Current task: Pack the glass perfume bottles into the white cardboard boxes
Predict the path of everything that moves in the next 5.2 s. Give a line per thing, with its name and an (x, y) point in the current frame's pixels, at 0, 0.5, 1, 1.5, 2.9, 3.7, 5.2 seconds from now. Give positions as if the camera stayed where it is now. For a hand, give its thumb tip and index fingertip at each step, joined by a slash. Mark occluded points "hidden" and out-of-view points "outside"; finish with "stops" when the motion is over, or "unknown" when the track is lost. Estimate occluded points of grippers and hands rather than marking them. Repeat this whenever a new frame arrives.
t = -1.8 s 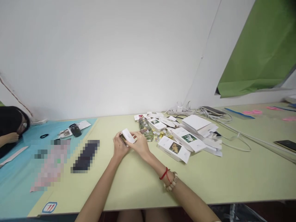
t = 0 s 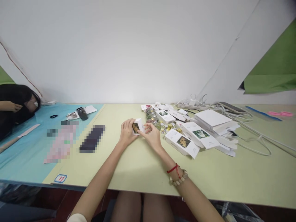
left hand: (138, 133)/(136, 121) (138, 133)/(137, 121) (138, 131)/(130, 120) (139, 133)/(132, 121) (138, 133)/(135, 121) (138, 135)/(139, 122) (138, 137)/(135, 122)
right hand: (139, 131)/(144, 126) (139, 132)/(145, 128) (139, 131)/(136, 134) (139, 134)/(138, 129) (138, 136)/(136, 129) (141, 132)/(139, 127) (139, 132)/(138, 125)

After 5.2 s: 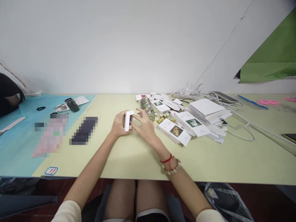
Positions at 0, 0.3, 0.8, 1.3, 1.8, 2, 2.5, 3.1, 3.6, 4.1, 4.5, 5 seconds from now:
white box with yellow flower picture: (128, 121) (134, 124) (136, 125) (123, 117) (117, 111) stops
white cardboard insert: hidden hidden hidden (138, 120) (139, 118) (140, 118) (140, 119) (141, 118) (137, 117) (104, 104) (122, 110) (123, 121)
glass perfume bottle with yellow flowers: hidden hidden hidden hidden hidden hidden hidden hidden (134, 124) (139, 120) (139, 124) (143, 122)
left hand: (131, 128)/(129, 113) (135, 130)/(134, 114) (136, 130)/(136, 116) (127, 123)/(127, 110) (124, 122)/(124, 109) (136, 126)/(135, 123) (140, 130)/(139, 128) (139, 130)/(136, 127) (126, 119)/(130, 111) (106, 112)/(109, 112) (113, 116)/(118, 105) (115, 120)/(122, 114)
right hand: (132, 122)/(131, 116) (138, 122)/(134, 120) (138, 121)/(135, 120) (143, 120)/(137, 116) (146, 117)/(142, 113) (146, 119)/(141, 116) (145, 119)/(143, 113) (142, 120)/(141, 113) (140, 120)/(138, 114) (141, 117)/(138, 115) (136, 121)/(139, 116) (140, 125)/(142, 116)

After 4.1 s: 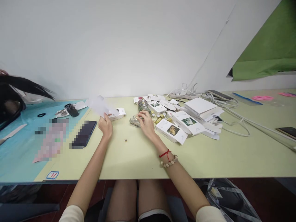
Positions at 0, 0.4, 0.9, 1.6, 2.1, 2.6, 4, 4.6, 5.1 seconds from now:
white box with yellow flower picture: (116, 114) (116, 114) (116, 114) (116, 114) (116, 114) (116, 114) (120, 115) (122, 110) (173, 106)
white cardboard insert: (102, 107) (120, 113) (122, 123) (122, 123) (120, 126) (122, 125) hidden (228, 126) (228, 126)
glass perfume bottle with yellow flowers: (136, 121) (136, 125) (140, 123) (146, 122) stops
small gold collar: (126, 141) (126, 141) (126, 141) (128, 143) (155, 112) hidden hidden hidden hidden
left hand: (105, 115)/(108, 115) (112, 119)/(115, 108) (113, 122)/(120, 116) (122, 120)/(122, 115) (133, 130)/(129, 121) (121, 119)/(119, 119) (121, 122)/(116, 115) (124, 121)/(116, 115) (136, 128)/(133, 119)
right hand: (138, 118)/(136, 116) (134, 122)/(137, 117) (138, 127)/(140, 117) (126, 151)/(127, 149) (154, 111)/(155, 111) (129, 128)/(127, 122) unknown

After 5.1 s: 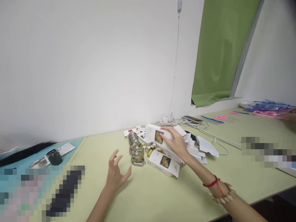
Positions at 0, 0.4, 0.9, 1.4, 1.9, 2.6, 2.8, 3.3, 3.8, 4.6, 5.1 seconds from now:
glass perfume bottle with yellow flowers: (138, 159) (137, 158) (126, 163) (129, 164) (129, 164) (128, 166) (129, 167) stops
small gold spray nozzle: hidden hidden hidden hidden hidden (146, 149) (147, 151) (132, 156) (130, 161) (130, 161) hidden
left hand: (128, 167)/(124, 156) (128, 167)/(129, 160) (128, 165)/(127, 159) (131, 166)/(131, 160) (131, 166)/(131, 160) (132, 167)/(130, 165) (133, 168)/(131, 166) (134, 169)/(132, 166) stops
right hand: (161, 137)/(160, 132) (141, 156)/(142, 152) (142, 151)/(142, 152) (147, 157)/(147, 156) (147, 155)/(147, 158) (145, 148)/(145, 146) (142, 148)/(142, 144) (134, 158)/(132, 154) (131, 162)/(131, 159) (132, 161)/(130, 158) (130, 164)/(129, 156)

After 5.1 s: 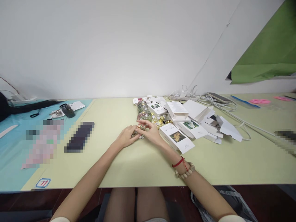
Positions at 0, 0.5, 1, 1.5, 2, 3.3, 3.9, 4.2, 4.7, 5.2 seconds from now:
gold bottle cap: hidden hidden hidden hidden hidden (156, 120) (145, 119) (142, 122) (141, 125) (138, 124)
left hand: (141, 134)/(140, 132) (142, 135)/(141, 131) (141, 135)/(141, 131) (141, 135)/(140, 131) (140, 134)/(138, 130) (139, 135)/(137, 126) (139, 137)/(138, 125) (141, 138)/(141, 126) (141, 138)/(142, 127) (137, 135)/(136, 124)
right hand: (137, 129)/(137, 122) (138, 128)/(137, 125) (138, 129)/(138, 126) (139, 129)/(137, 127) (147, 121)/(149, 119) (155, 123)/(155, 119) (148, 121)/(146, 115) (145, 123)/(143, 118) (141, 128)/(141, 123) (140, 129)/(139, 119)

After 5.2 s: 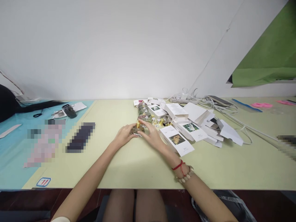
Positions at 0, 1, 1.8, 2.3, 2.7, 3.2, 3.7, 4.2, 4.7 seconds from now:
glass perfume bottle with yellow flowers: (137, 131) (121, 120) (118, 115) stops
glass perfume bottle with green flowers: hidden (144, 124) (143, 125) (143, 125) (141, 126) (136, 129) (136, 129) stops
gold bottle cap: (138, 125) (120, 113) (116, 109) stops
left hand: (138, 136)/(137, 125) (124, 125)/(127, 124) (127, 129)/(126, 123) (127, 129)/(124, 123) (127, 127)/(127, 122) (134, 132)/(134, 128) (135, 133)/(134, 129) (136, 135)/(134, 130) (136, 137)/(136, 132)
right hand: (140, 131)/(139, 121) (149, 125)/(147, 119) (149, 126)/(146, 120) (149, 127)/(145, 120) (148, 128)/(144, 121) (160, 121)/(155, 119) (151, 125)/(151, 125) (151, 131)/(150, 131) (157, 129)/(155, 126)

